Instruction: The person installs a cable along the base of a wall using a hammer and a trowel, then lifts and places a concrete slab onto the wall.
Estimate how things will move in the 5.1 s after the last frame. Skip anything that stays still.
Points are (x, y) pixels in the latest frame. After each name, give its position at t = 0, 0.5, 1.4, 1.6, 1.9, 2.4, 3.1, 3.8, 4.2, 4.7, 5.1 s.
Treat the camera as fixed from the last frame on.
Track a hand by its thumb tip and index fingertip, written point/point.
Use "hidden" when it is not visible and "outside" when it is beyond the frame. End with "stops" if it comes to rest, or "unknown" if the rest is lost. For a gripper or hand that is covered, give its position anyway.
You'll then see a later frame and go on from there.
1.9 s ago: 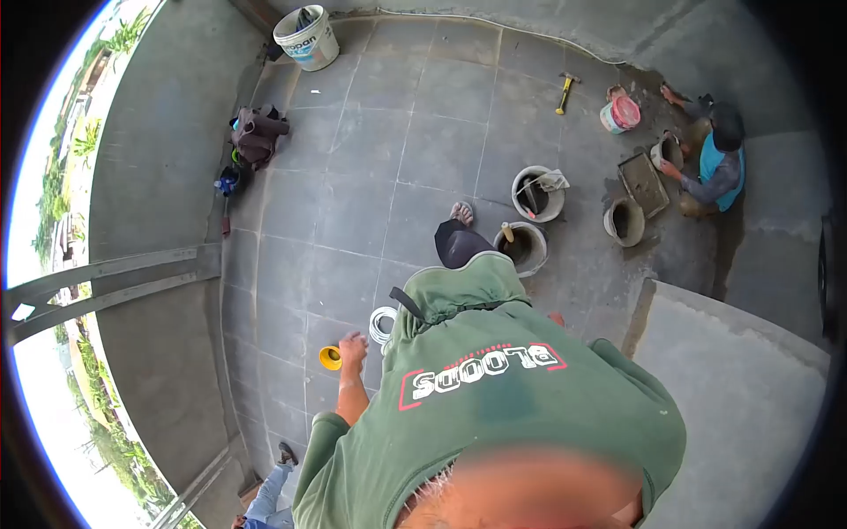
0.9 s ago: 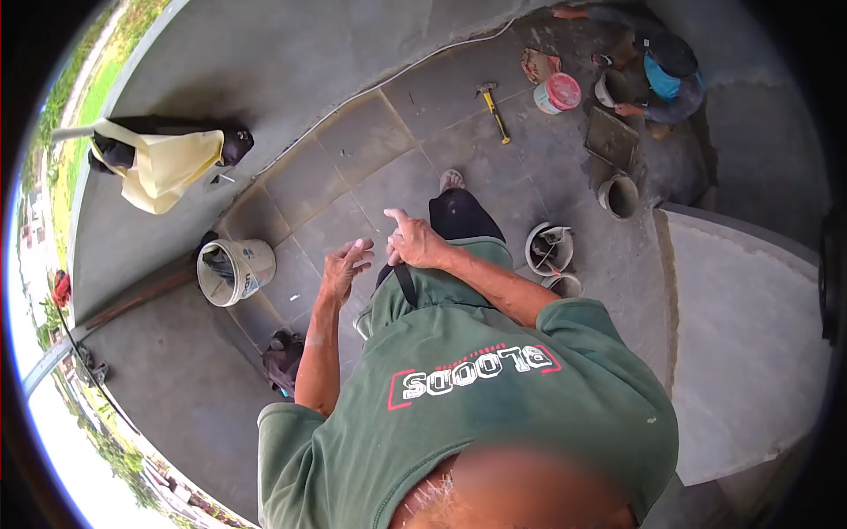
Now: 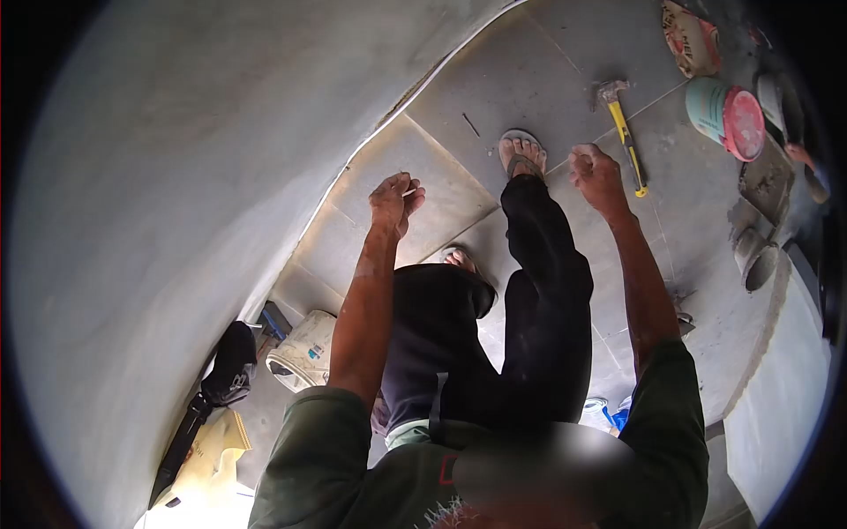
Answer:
yellow-handled claw hammer: (623, 132) (623, 132) (623, 132) (623, 132) (623, 132) (623, 132) (628, 127) (474, 112) (461, 96) (453, 95) (456, 88)
white electrical cable: (404, 104) (402, 107) (404, 108) (404, 107) (399, 106) (390, 110) (381, 121) (376, 127) stops
dark metal nail: (410, 192) (410, 128) (417, 124) (414, 117) (408, 112) (403, 103) (410, 115) (417, 127) (408, 113) hidden hidden
left hand: (407, 177)/(412, 178) (411, 127)/(414, 128) (410, 120)/(415, 120) (410, 115)/(414, 116) (404, 109)/(408, 109) (397, 102)/(399, 99) stops
right hand: (569, 156)/(571, 150) (431, 84)/(433, 90) (441, 72)/(445, 77) (428, 71)/(433, 77) (429, 68)/(430, 73) (467, 71)/(469, 73) (616, 118)/(625, 112) (463, 135)/(460, 117) (453, 119)/(450, 102) (444, 114)/(439, 98) (452, 108)/(448, 97)

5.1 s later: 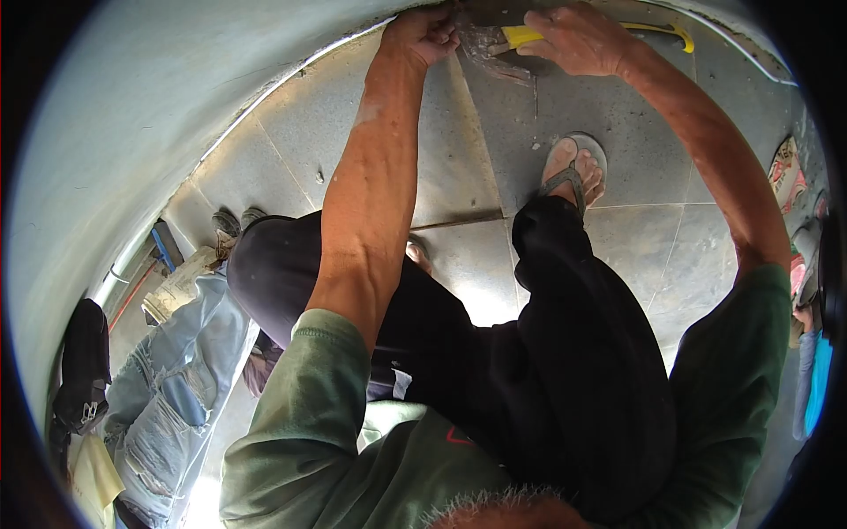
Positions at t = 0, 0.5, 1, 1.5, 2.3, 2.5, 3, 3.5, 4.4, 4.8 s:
yellow-handled claw hammer: (562, 34) (563, 39) (563, 37) (560, 31) (566, 30) (565, 28) (561, 28) (559, 28) (576, 39) (680, 200)
white electrical cable: (380, 25) (379, 25) (380, 25) (379, 25) (381, 25) (381, 25) (381, 24) (381, 25) (383, 25) (418, 12)
left hand: (442, 11)/(442, 8) (445, 11)/outside (451, 14)/outside outside (441, 3)/outside outside outside outside (433, 0)/outside (535, 83)/(516, 95)
right hand: (539, 55)/(543, 38) (539, 57)/(543, 34) (534, 57)/(544, 32) (534, 57)/(552, 34) (539, 51)/(558, 29) (536, 53)/(549, 29) (534, 45)/(547, 24) (533, 46)/(546, 23) (546, 53)/(557, 30) (670, 192)/(678, 205)

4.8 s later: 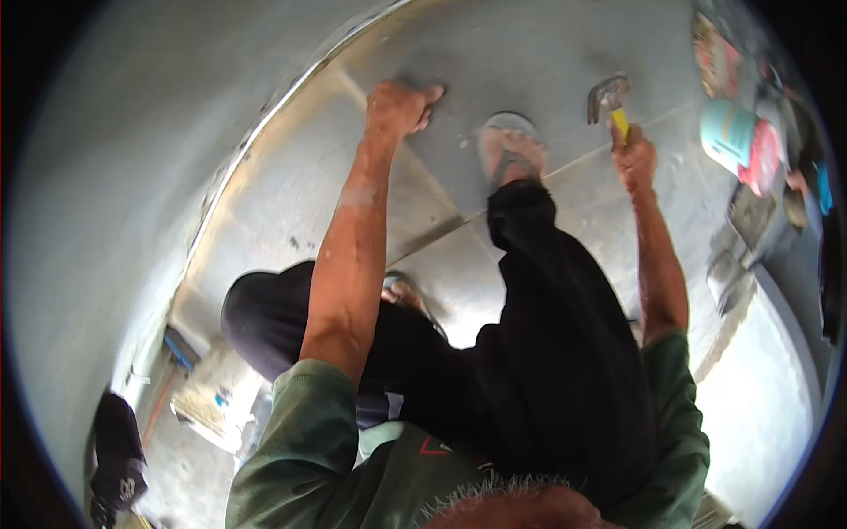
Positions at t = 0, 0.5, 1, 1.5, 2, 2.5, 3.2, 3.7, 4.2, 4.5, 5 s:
yellow-handled claw hammer: (622, 130) (635, 179) stops
white electrical cable: (311, 71) (311, 71) (311, 71) outside outside outside outside outside outside outside outside
dark metal nail: (446, 84) (468, 71) hidden hidden hidden hidden hidden hidden hidden hidden hidden
left hand: (430, 87)/(421, 105) (465, 84)/(457, 81) (618, 95)/(599, 85) outside outside outside outside outside outside outside outside
right hand: (606, 126)/(622, 135) (583, 96)/(588, 97) (633, 97)/(624, 100) outside outside outside outside outside unknown

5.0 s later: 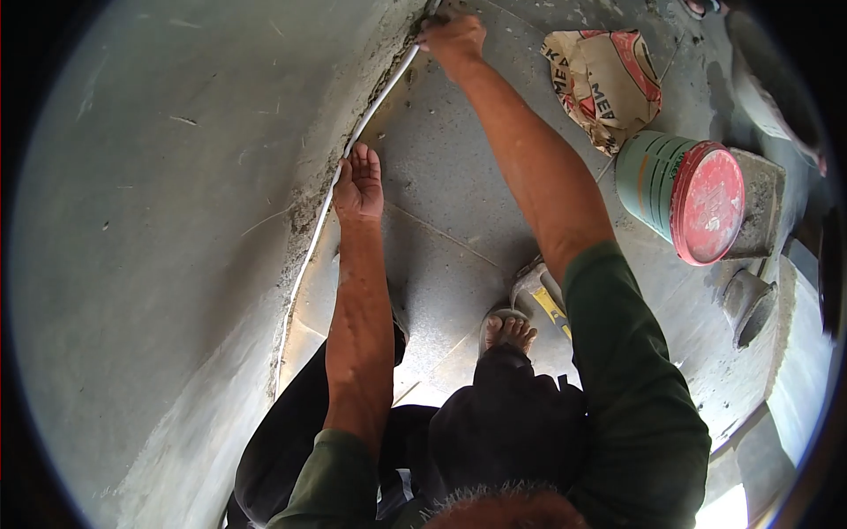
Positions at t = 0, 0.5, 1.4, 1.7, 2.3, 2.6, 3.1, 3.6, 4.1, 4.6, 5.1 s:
yellow-handled claw hammer: (548, 303) (548, 303) (548, 303) (548, 303) (550, 312) (559, 311) (620, 318) (619, 330) stops
white electrical cable: (356, 136) (353, 135) (378, 89) (377, 102) (430, 104) (470, 63) (509, 62) stops
left hand: (337, 158)/(346, 150) (337, 159)/(347, 151) (358, 111)/(372, 98) (360, 114)/(378, 103) (489, 109)/(478, 112) (464, 75)/(454, 77) (522, 55)/(501, 64) unknown
right hand: (430, 18)/(428, 23) (414, 51)/(408, 46) (424, 33)/(421, 21) (436, 60)/(445, 46) (546, 317)/(563, 305) (555, 317)/(566, 311) (637, 289)/(646, 282) (680, 269)/(672, 246) (605, 382)/(613, 374) (620, 428)/(597, 390) (642, 462)/(706, 441)

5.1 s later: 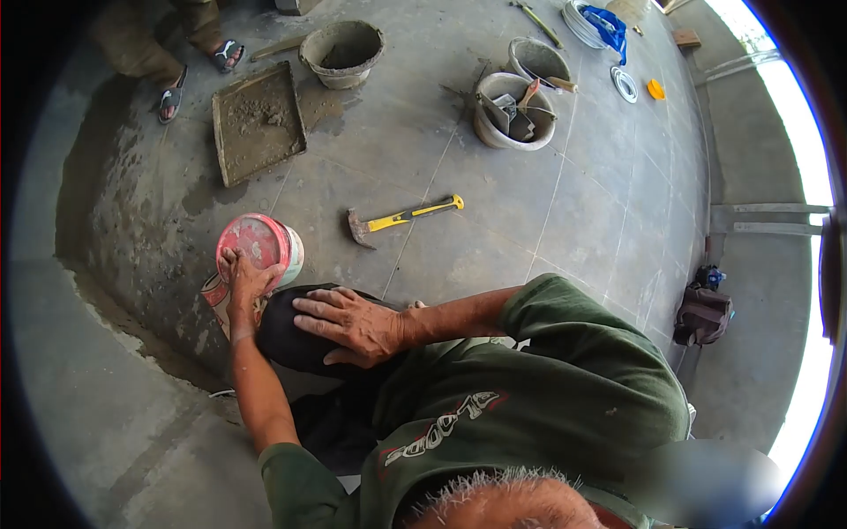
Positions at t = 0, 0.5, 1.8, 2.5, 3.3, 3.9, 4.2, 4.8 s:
wooden-handled steel trowel: hidden hidden hidden hidden hidden hidden (43, 208) (119, 301)
left hand: (279, 270)/(231, 246) (273, 272)/(232, 246) (280, 274)/(238, 253) (269, 262)/(247, 251) (281, 278)/(247, 252) (282, 273)/(234, 251) (272, 264)/(251, 250) unknown
right hand: (333, 361)/(297, 319) (337, 334)/(309, 298) unknown

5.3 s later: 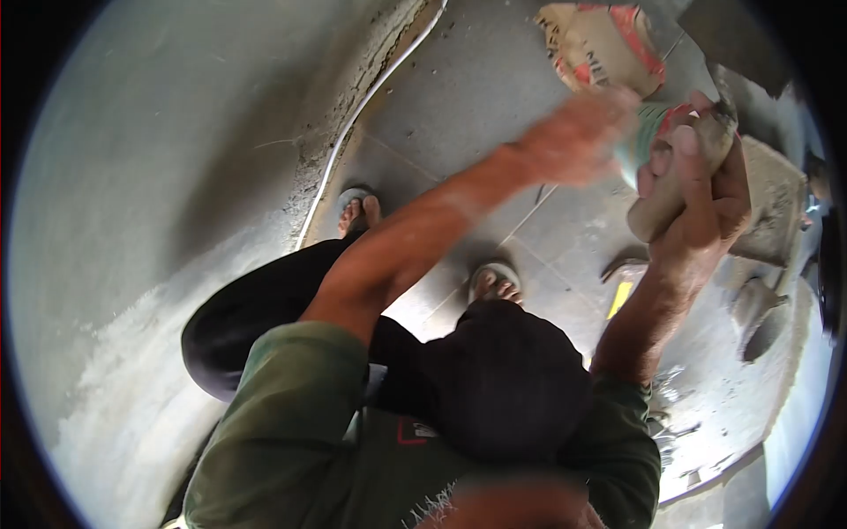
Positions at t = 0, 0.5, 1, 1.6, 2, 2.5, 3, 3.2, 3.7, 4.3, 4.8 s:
white electrical cable: (344, 132) (423, 32) (356, 106) (360, 101) (359, 103) (363, 94) stops
wooden-handled steel trowel: (721, 86) (498, 60) (426, 58) (419, 75) (439, 90) (481, 49) (448, 45) (420, 43) (431, 57) (399, 70) (391, 80)
left hand: (615, 155)/(623, 113) (412, 50)/(398, 36) (385, 48)/(377, 18) (390, 45)/(375, 22) (385, 41)/(374, 20) (387, 41)/(371, 26) stops
right hand: (702, 133)/(693, 103) (472, 93)/(479, 104) (425, 74)/(433, 85) (406, 101)/(408, 107) (403, 104)/(407, 113) (433, 61)/(447, 70) (419, 72)/(435, 77) (408, 77)/(422, 79) (406, 85)/(423, 84) (391, 109)/(404, 111) (390, 125)/(404, 121)

